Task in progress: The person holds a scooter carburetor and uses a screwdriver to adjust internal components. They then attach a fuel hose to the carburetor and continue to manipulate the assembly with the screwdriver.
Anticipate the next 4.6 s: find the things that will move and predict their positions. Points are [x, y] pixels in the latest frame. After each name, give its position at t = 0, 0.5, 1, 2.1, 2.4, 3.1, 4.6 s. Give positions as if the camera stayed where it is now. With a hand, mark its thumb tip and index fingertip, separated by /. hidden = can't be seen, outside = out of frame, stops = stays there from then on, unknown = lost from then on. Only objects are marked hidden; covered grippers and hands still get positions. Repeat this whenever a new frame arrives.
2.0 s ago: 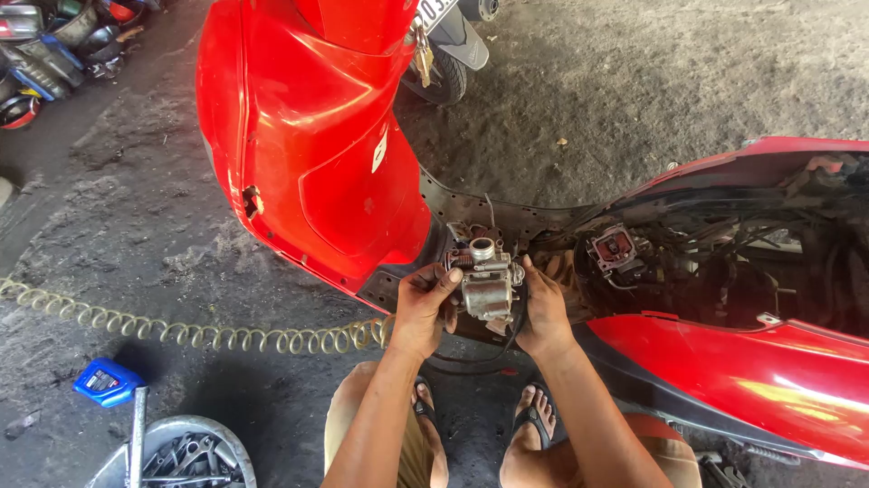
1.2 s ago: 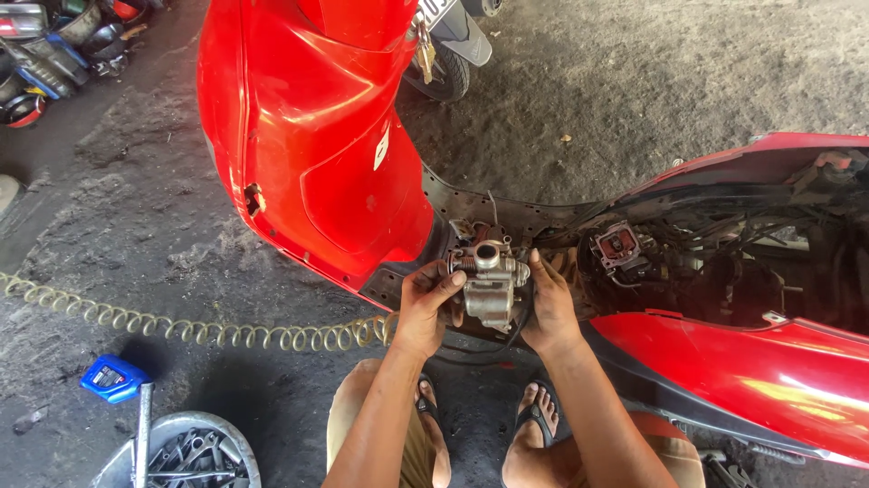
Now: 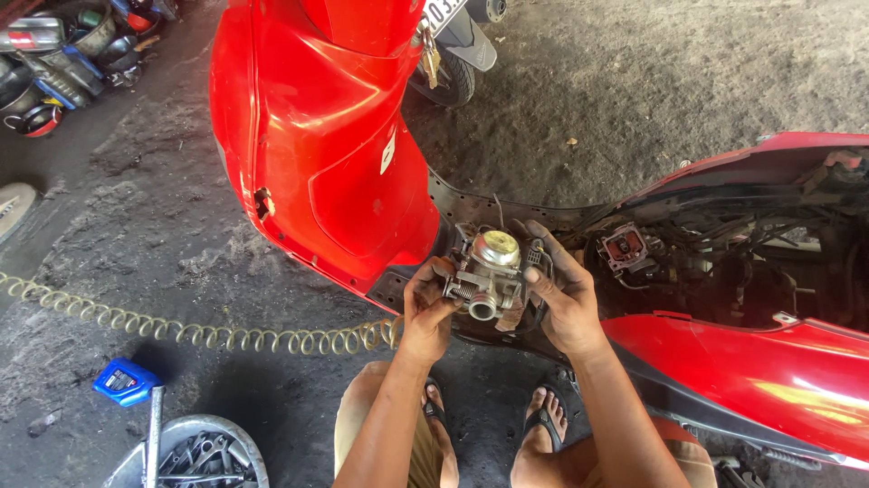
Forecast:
silver metal carburetor: [492, 275] [487, 276] [492, 275] [506, 280] [501, 288] [460, 282] [469, 273]
left hand: [456, 306]/[451, 279] [454, 299]/[450, 271] [462, 302]/[453, 275] [479, 273]/[468, 288] [473, 266]/[459, 287] [424, 261]/[458, 256] [468, 279]/[478, 293]
right hand: [528, 271]/[530, 228] [525, 272]/[531, 229] [528, 267]/[530, 227] [533, 254]/[533, 235] [527, 257]/[519, 241] [515, 265]/[505, 254] [505, 275]/[516, 210]

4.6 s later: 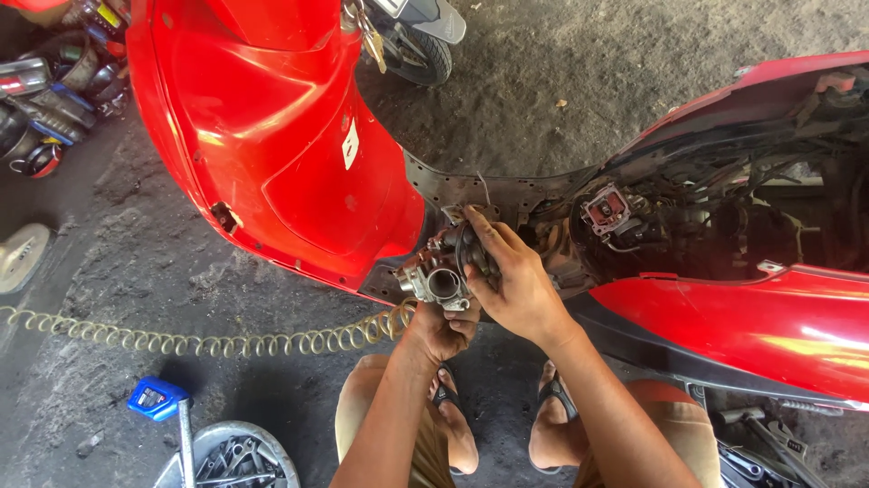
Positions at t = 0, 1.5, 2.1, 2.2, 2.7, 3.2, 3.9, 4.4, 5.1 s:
silver metal carburetor: [443, 271] [507, 244] [504, 242] [501, 241] [494, 240] [495, 240] [483, 238] [468, 245] [466, 246]
left hand: [451, 274]/[462, 288] [476, 248]/[511, 243] [471, 251]/[503, 242] [468, 251]/[497, 242] [461, 250]/[492, 237] [458, 251]/[487, 242] [453, 251]/[480, 241] [443, 255]/[470, 240] [438, 256]/[466, 243]
right hand: [469, 272]/[471, 203] [487, 217]/[499, 150] [508, 187]/[505, 176] [509, 186]/[504, 178] [507, 192]/[499, 186] [514, 193]/[503, 186] [497, 209]/[491, 195] [465, 243]/[475, 200] [475, 244]/[477, 203]

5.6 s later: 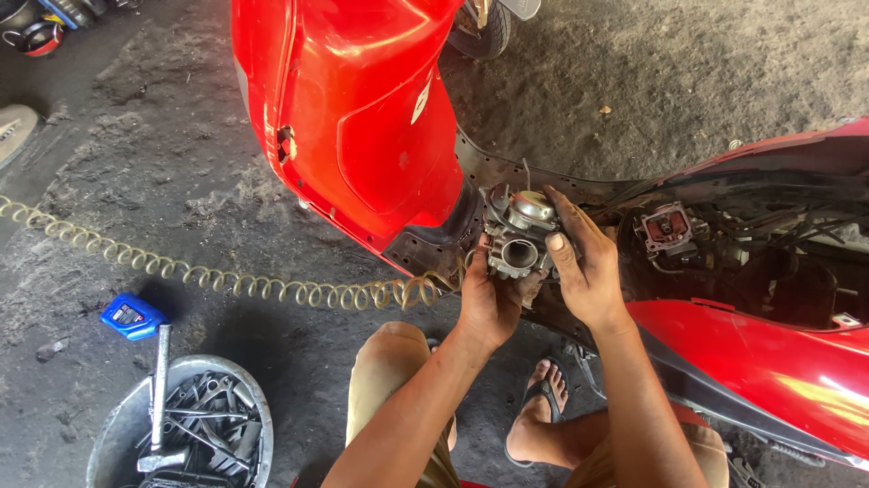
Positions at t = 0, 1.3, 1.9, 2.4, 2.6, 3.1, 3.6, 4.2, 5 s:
silver metal carburetor: [521, 235] [522, 234] [521, 234] [522, 234] [521, 235] [521, 236] [519, 236] [520, 236] [507, 245]
left hand: [480, 238]/[510, 228] [479, 239]/[509, 227] [479, 239]/[509, 227] [479, 241]/[507, 227] [480, 240]/[511, 229] [481, 242]/[506, 227] [480, 241]/[510, 229] [482, 242]/[506, 228] [480, 247]/[521, 247]
right hand: [550, 234]/[553, 191] [550, 234]/[553, 191] [550, 232]/[554, 191] [553, 232]/[554, 191] [553, 232]/[553, 192] [552, 233]/[553, 193] [551, 233]/[552, 192] [557, 232]/[552, 193] [546, 240]/[544, 215]

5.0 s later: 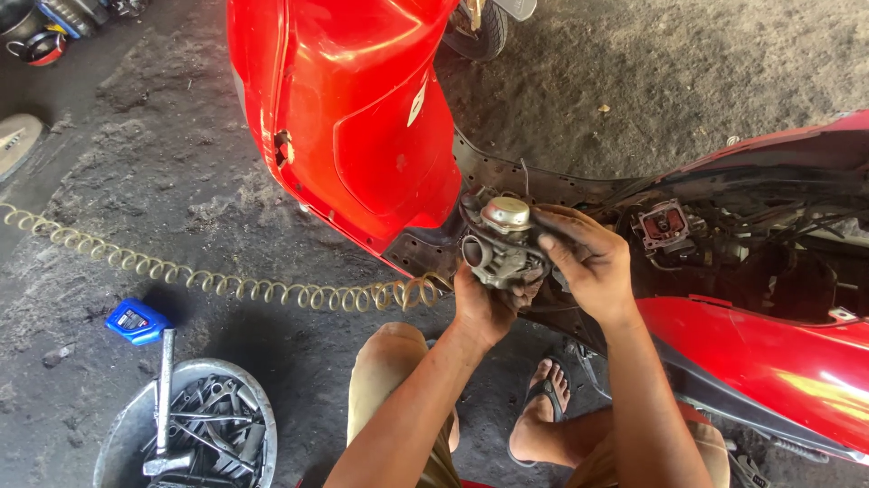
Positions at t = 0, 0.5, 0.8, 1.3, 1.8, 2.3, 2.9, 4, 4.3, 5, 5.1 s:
silver metal carburetor: [504, 244] [501, 247] [500, 247] [500, 249] [500, 249] [499, 250] [501, 259] [483, 245] [489, 234] [495, 229] [496, 230]
left hand: [478, 246]/[518, 245] [473, 246]/[518, 256] [473, 243]/[519, 254] [470, 250]/[521, 255] [475, 247]/[525, 254] [465, 254]/[519, 260] [469, 249]/[522, 268] [455, 247]/[483, 238] [461, 248]/[482, 230] [465, 246]/[468, 220] [466, 246]/[469, 220]
right hand: [542, 239]/[539, 214] [541, 242]/[536, 223] [543, 239]/[536, 222] [544, 242]/[535, 224] [542, 240]/[533, 224] [542, 243]/[534, 226] [543, 258]/[542, 242] [528, 235]/[526, 214] [548, 238]/[544, 196] [552, 225]/[552, 196] [548, 225]/[546, 196]

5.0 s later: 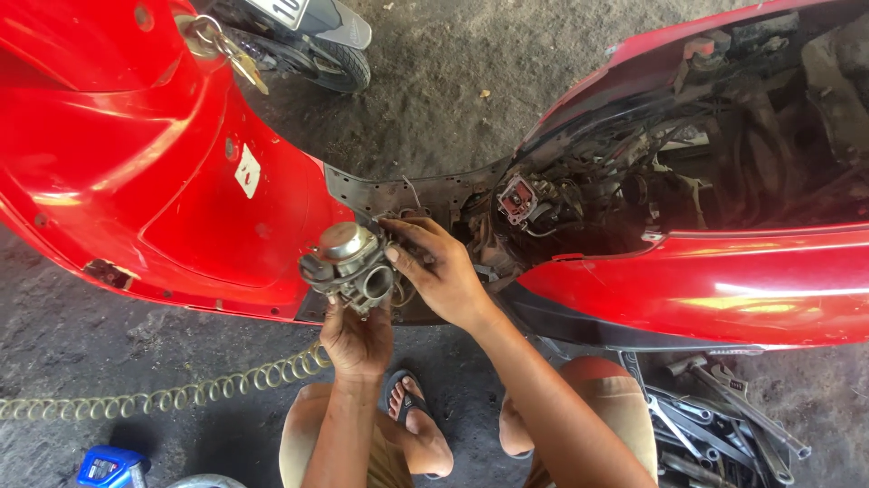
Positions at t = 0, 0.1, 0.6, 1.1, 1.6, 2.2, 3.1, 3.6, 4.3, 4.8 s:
silver metal carburetor: [350, 268] [354, 268] [358, 263] [365, 268] [351, 262] [273, 266] [288, 267] [292, 265] [308, 270] [321, 268]
metal screwdriver: hidden hidden hidden hidden hidden hidden hidden [424, 275] [414, 265] [354, 330]
left hand: [332, 294]/[342, 262] [334, 293]/[344, 261] [340, 290]/[341, 263] [294, 291]/[336, 247] [300, 255]/[324, 237] [214, 266]/[240, 228] [237, 263]/[258, 244] [247, 263]/[262, 245] [265, 271]/[285, 239] [278, 278]/[298, 243]
right hand: [388, 252]/[383, 221] [387, 251]/[382, 222] [387, 254]/[384, 220] [386, 260]/[389, 214] [389, 258]/[392, 210] [422, 271]/[424, 266] [460, 306]/[447, 289] [428, 284]/[420, 265] [413, 263]/[411, 240] [352, 343]/[352, 327]

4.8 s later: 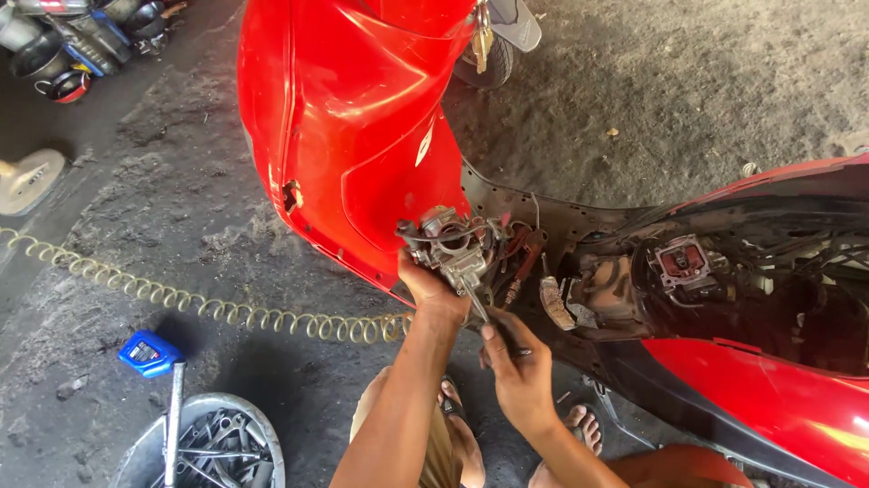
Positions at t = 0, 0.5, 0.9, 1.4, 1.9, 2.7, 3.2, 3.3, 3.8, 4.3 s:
silver metal carburetor: [455, 247] [458, 251] [459, 251] [463, 248] [457, 248] [479, 244] [469, 267] [463, 275] [465, 267] [458, 270]
metal screwdriver: [486, 319] [482, 314] [482, 314] [488, 314] [489, 318] [496, 302] [489, 307] [483, 309] [485, 298] [481, 296]
left hand: [410, 241]/[443, 216] [410, 235]/[451, 215] [410, 239]/[457, 217] [411, 240]/[455, 214] [409, 239]/[451, 215] [446, 229]/[474, 218] [458, 247]/[460, 249] [452, 249]/[456, 258] [452, 245]/[461, 244] [448, 252]/[459, 259]
right hand: [485, 331]/[481, 314] [486, 327]/[476, 305] [487, 325]/[472, 308] [494, 325]/[488, 340] [483, 327]/[479, 312] [495, 312]/[495, 289] [484, 310]/[483, 295] [478, 311]/[474, 297] [482, 297]/[480, 283] [478, 298]/[474, 294]

